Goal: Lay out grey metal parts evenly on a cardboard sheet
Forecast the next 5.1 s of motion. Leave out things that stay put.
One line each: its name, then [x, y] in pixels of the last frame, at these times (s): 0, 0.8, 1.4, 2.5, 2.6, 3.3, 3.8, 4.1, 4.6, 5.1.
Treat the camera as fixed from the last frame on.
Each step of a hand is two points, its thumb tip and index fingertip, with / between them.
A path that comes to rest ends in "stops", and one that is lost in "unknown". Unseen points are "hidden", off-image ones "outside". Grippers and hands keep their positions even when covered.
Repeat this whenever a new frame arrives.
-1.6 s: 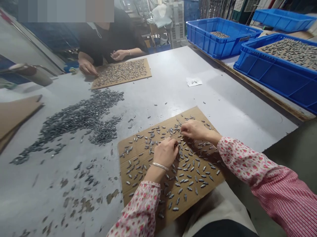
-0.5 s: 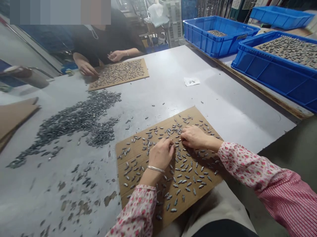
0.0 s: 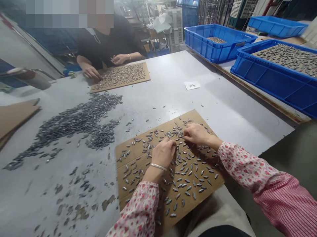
small grey metal part: hidden hidden hidden hidden hidden hidden hidden [172, 151] [168, 159] hidden
left hand: [175, 145]/[175, 146] [176, 139]/[177, 141] [179, 135]/[179, 137] [177, 154]/[176, 156] [177, 155]/[176, 156] [176, 155]/[176, 156] [178, 153]/[178, 155] [171, 152]/[172, 151] [166, 159]/[167, 159] [168, 160]/[168, 161]
right hand: [185, 135]/[186, 136] [183, 134]/[185, 135] [181, 132]/[183, 134] [184, 143]/[185, 145] [185, 149]/[185, 149] [179, 151]/[180, 151] [184, 151]/[184, 151] [183, 152]/[183, 153] [180, 154]/[182, 153] [173, 151]/[175, 151]

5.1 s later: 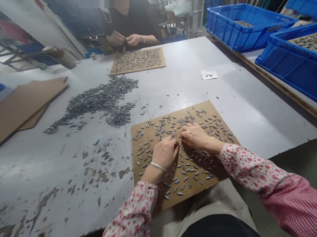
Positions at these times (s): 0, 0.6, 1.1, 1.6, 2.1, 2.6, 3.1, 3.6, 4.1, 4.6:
left hand: [177, 145]/[177, 146] [172, 144]/[174, 144] [174, 152]/[174, 152] [169, 151]/[170, 150] [168, 151]/[168, 153] [168, 154]/[168, 156] [166, 155]/[167, 156] [156, 155]/[157, 155] [161, 151]/[162, 152] [160, 151]/[160, 153]
right hand: [183, 138]/[184, 139] [184, 140]/[184, 141] [179, 152]/[180, 150] [179, 147]/[180, 147] [173, 143]/[176, 143] [174, 148]/[175, 148] [174, 147]/[176, 147] [166, 154]/[169, 153] [171, 148]/[172, 148] [173, 141]/[176, 141]

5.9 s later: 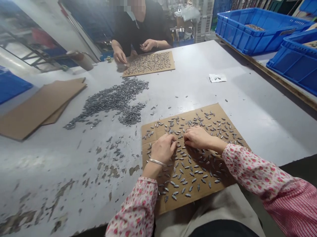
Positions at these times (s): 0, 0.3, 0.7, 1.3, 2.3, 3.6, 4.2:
left hand: [176, 142]/[176, 143] [178, 141]/[177, 142] [179, 139]/[178, 140] [180, 137]/[180, 139] [179, 133]/[180, 135] [177, 131]/[178, 131] [175, 131]/[176, 134]
right hand: [186, 141]/[186, 142] [184, 136]/[185, 136] [183, 134]/[184, 134] [193, 137]/[193, 137] [189, 127]/[189, 128] [184, 126]/[184, 126] [183, 123]/[184, 124]

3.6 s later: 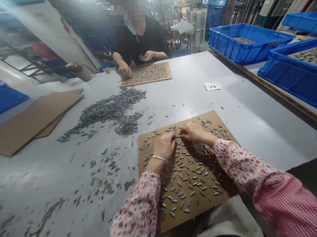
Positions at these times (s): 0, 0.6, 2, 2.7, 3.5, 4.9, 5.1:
left hand: [175, 140]/[176, 140] [173, 141]/[175, 143] [167, 144]/[170, 144] [173, 150]/[173, 151] [166, 156]/[166, 156] [164, 152]/[165, 155] [158, 155]/[160, 155]
right hand: [182, 135]/[182, 134] [181, 132]/[182, 132] [178, 144]/[177, 144] [181, 139]/[181, 140] [171, 146]/[171, 147] [167, 145]/[169, 144] [167, 147]/[168, 146]

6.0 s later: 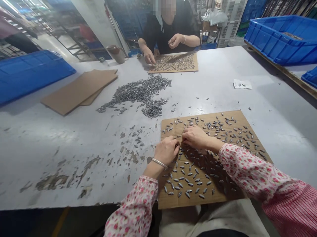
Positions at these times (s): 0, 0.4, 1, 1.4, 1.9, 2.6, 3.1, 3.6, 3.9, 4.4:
left hand: [179, 145]/[178, 147] [169, 139]/[170, 140] [161, 140]/[162, 140] [162, 139]/[162, 138] [161, 140]/[162, 141] [166, 150]/[169, 150] [169, 150]/[170, 151] [169, 147]/[170, 149] [176, 146]/[176, 148] [161, 140]/[162, 140]
right hand: [184, 142]/[185, 141] [182, 133]/[183, 134] [184, 135]/[184, 137] [231, 131]/[229, 132] [184, 145]/[185, 145] [181, 147]/[184, 147] [188, 135]/[189, 137] [181, 140]/[183, 141] [180, 142]/[182, 143] [186, 133]/[188, 134]

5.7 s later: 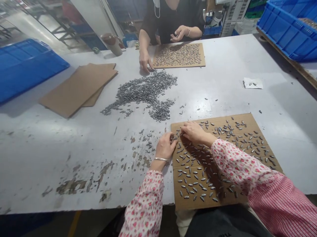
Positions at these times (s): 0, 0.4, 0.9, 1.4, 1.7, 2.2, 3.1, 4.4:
small grey metal part: [177, 135] [178, 136] [181, 141] [180, 143] hidden hidden hidden hidden
small grey metal part: [181, 134] [185, 139] [187, 141] hidden hidden hidden hidden hidden
left hand: [176, 140]/[176, 137] [178, 138]/[179, 138] [179, 142]/[181, 142] [174, 137]/[175, 137] [175, 138]/[176, 139] [176, 134]/[176, 134] [154, 141]/[156, 139] [173, 129]/[175, 127]
right hand: [184, 133]/[184, 133] [188, 139]/[188, 138] [189, 141]/[189, 140] [184, 135]/[185, 136] [179, 134]/[180, 134] [179, 128]/[180, 128] [182, 127]/[182, 126] [185, 126]/[184, 126]

